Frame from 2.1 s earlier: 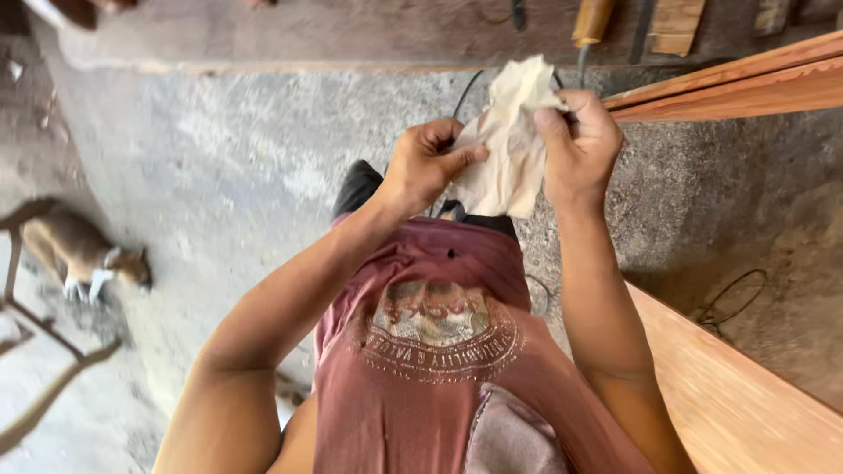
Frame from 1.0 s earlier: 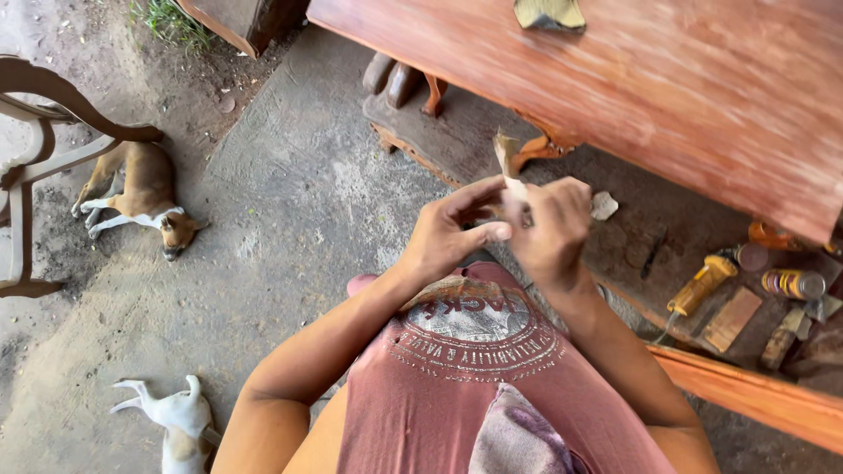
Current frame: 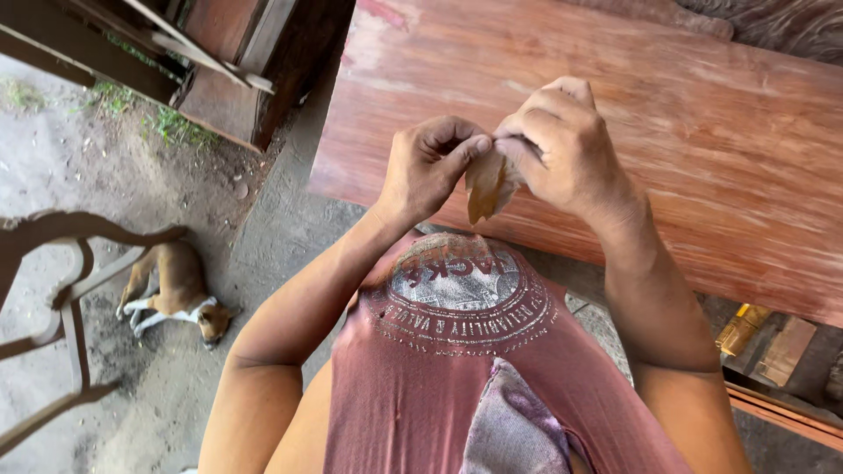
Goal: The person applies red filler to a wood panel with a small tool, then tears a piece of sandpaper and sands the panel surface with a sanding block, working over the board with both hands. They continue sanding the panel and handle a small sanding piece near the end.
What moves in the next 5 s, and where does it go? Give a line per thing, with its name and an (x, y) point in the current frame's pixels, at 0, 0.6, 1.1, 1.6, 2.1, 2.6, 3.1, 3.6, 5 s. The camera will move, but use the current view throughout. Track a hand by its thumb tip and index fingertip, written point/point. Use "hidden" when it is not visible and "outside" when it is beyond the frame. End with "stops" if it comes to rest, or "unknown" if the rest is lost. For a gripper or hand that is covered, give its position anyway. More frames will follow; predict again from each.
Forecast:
crumpled cream paper sheet: (490, 182) (467, 166) (462, 191) (487, 175) (479, 178) (489, 177) (489, 186) (466, 195) (495, 127)
narrow torn paper strip: hidden hidden hidden hidden hidden hidden (485, 147) (453, 139) (374, 167)
left hand: (483, 141)/(484, 140) (456, 133)/(457, 140) (458, 159)/(459, 165) (475, 178)/(470, 170) (477, 161)/(476, 172) (478, 165)/(475, 168) (483, 170)/(479, 173) (462, 152)/(462, 161) (365, 161)/(364, 163)
right hand: (495, 143)/(503, 140) (460, 162)/(471, 140) (462, 167)/(473, 170) (479, 177)/(486, 176) (478, 186)/(492, 175) (482, 183)/(496, 163) (502, 165)/(502, 165) (480, 177)/(489, 179) (418, 187)/(430, 186)

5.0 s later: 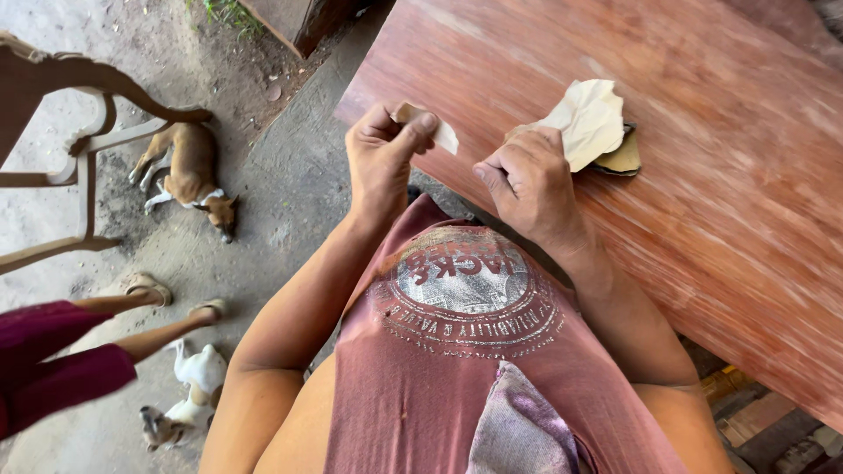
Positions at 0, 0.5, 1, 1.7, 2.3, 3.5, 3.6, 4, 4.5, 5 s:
narrow torn paper strip: (432, 128) (297, 63) (322, 31) outside outside outside outside outside outside outside
left hand: (425, 118)/(422, 119) (312, 70)/(315, 72) (347, 49)/(350, 53) outside outside outside outside outside outside outside
right hand: (475, 167)/(488, 170) (350, 140)/(359, 130) (379, 61)/(387, 69) outside outside outside outside outside outside outside

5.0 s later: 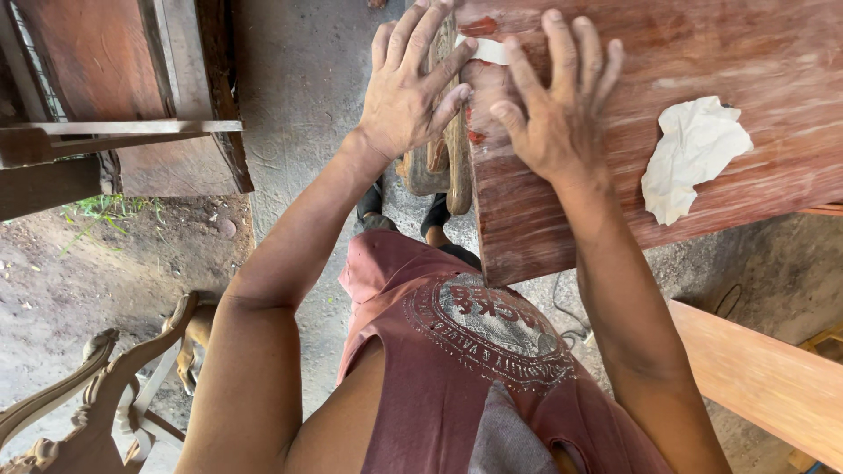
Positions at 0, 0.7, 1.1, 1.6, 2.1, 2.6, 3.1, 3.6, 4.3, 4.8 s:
crumpled cream paper sheet: (692, 155) (692, 155) (692, 155) (643, 186) (644, 214) (612, 208) (661, 184) (675, 159) stops
tiny paper scrap: hidden hidden hidden hidden hidden hidden (578, 163) (587, 171) (530, 87) (515, 161)
left hand: (460, 90)/(467, 43) (509, 126)/(508, 83) (543, 193)/(545, 180) (623, 207)/(616, 172) (631, 191)/(626, 184) (609, 166)/(597, 170) (586, 153)/(575, 161) (581, 167)/(580, 166) (470, 147)/(462, 143) (510, 170)/(500, 165)
right hand: (499, 103)/(513, 53) (568, 169)/(583, 154) (701, 149)/(760, 127) (661, 150)/(664, 150) (655, 196)/(667, 192) (642, 185)/(655, 184) (682, 142)/(707, 122) (603, 183)/(601, 169) (537, 93)/(540, 93) (520, 163)/(523, 164)

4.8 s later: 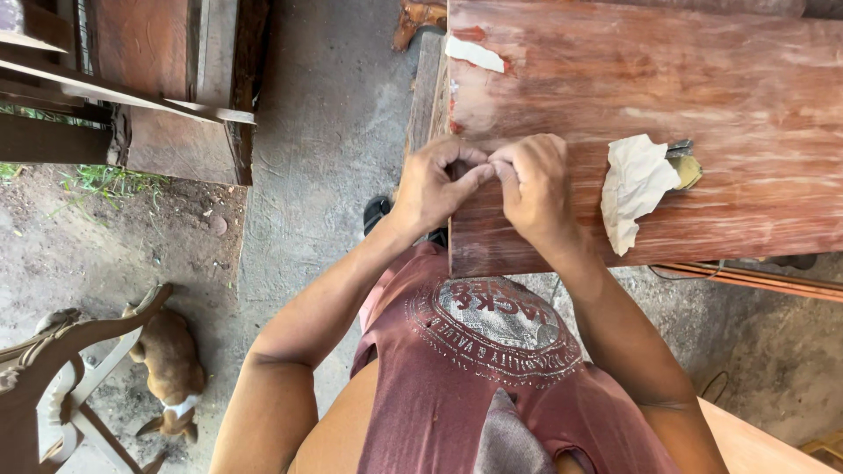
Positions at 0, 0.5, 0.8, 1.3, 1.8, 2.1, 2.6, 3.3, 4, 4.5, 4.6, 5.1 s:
tiny paper scrap: (490, 159) (464, 147) (459, 156) (457, 138) (484, 129) (511, 77) (506, 69) hidden hidden hidden hidden hidden
left hand: (486, 170)/(477, 164) (454, 159)/(447, 154) (453, 152)/(454, 154) (442, 139)/(443, 142) (479, 131)/(475, 130) (474, 134)/(469, 117) (461, 143)/(459, 127) (457, 72)/(442, 40) (453, 64)/(448, 50) (499, 148)/(497, 82) (507, 185)/(515, 123) (627, 218)/(656, 141)
right hand: (493, 160)/(497, 161) (472, 144)/(479, 147) (463, 157)/(468, 156) (467, 144)/(474, 138) (492, 128)/(495, 130) (517, 76)/(522, 80) (514, 67)/(526, 70) (496, 54)/(533, 58) (464, 50)/(539, 28) (543, 175)/(562, 168) (569, 227)/(580, 230) (609, 315)/(613, 320)

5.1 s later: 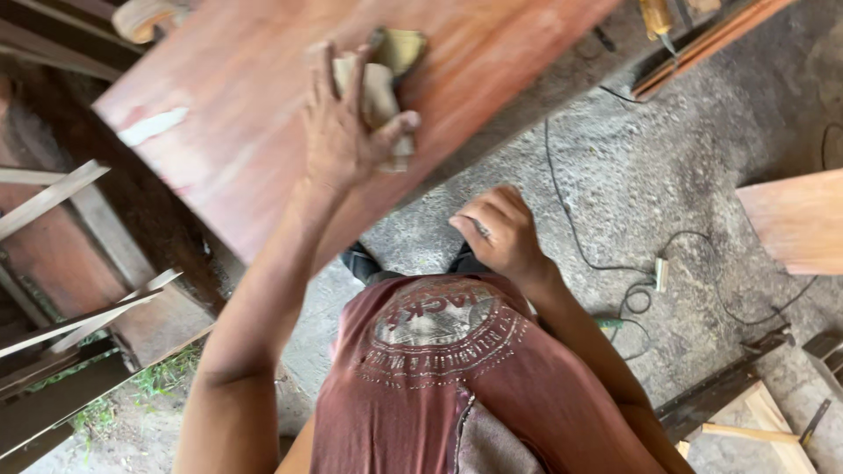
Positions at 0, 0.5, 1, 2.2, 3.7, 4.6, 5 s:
crumpled cream paper sheet: (373, 108) (383, 151) (658, 123) outside outside stops
folded dark and yellow sandpaper: (396, 51) (368, 56) (696, 58) outside outside outside outside
small steel knife: (603, 38) (603, 38) (603, 38) (603, 38) (598, 36) outside outside
left hand: (410, 124)/(355, 49) (356, 85)/(350, 76) (661, 75)/(662, 75) outside outside outside outside
right hand: (457, 218)/(466, 218) (615, 221)/(618, 222) (631, 126)/(632, 108) outside (596, 44)/(606, 40) outside outside

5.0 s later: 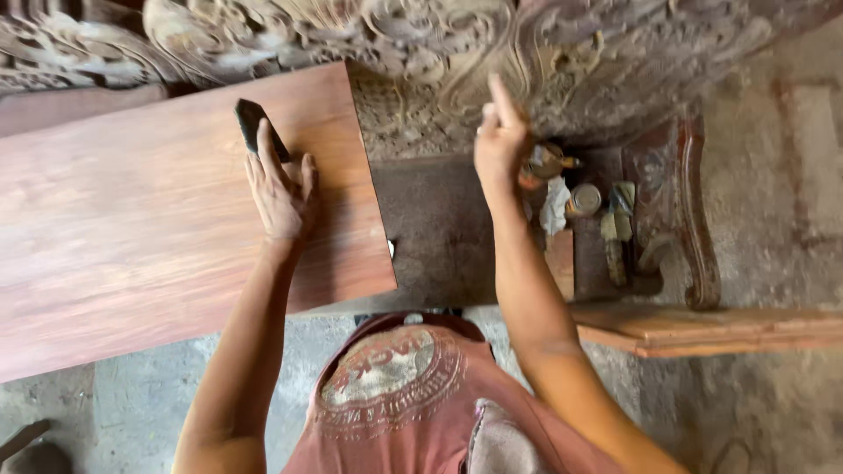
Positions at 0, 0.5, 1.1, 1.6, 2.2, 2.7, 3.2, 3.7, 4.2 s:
folded dark and yellow sandpaper: (261, 132) (252, 155) (248, 165) (251, 162) (245, 164) (285, 193) (286, 256) (272, 323) (289, 295)
small steel knife: (516, 45) (493, 63) (527, 13) (521, 53) (465, 206) (487, 245) (457, 257) (394, 271) (438, 228)
small round white paper piece: (391, 248) (391, 248) (391, 248) (391, 248) (391, 248) (391, 248) (391, 248) (384, 253) (417, 187)
left hand: (307, 159)/(260, 123) (297, 181)/(256, 146) (293, 186)/(248, 154) (295, 184)/(251, 151) (292, 182)/(247, 154) (323, 213)/(283, 182) (322, 280)/(283, 255) (312, 343)/(275, 318) (308, 312)/(292, 291)
right hand: (497, 92)/(498, 60) (496, 45)/(513, 20) (509, 53)/(517, 25) (520, 56)/(508, 49) (462, 215)/(462, 220) (485, 251)/(484, 253) (458, 260)/(457, 256) (401, 268)/(396, 264) (434, 236)/(441, 219)

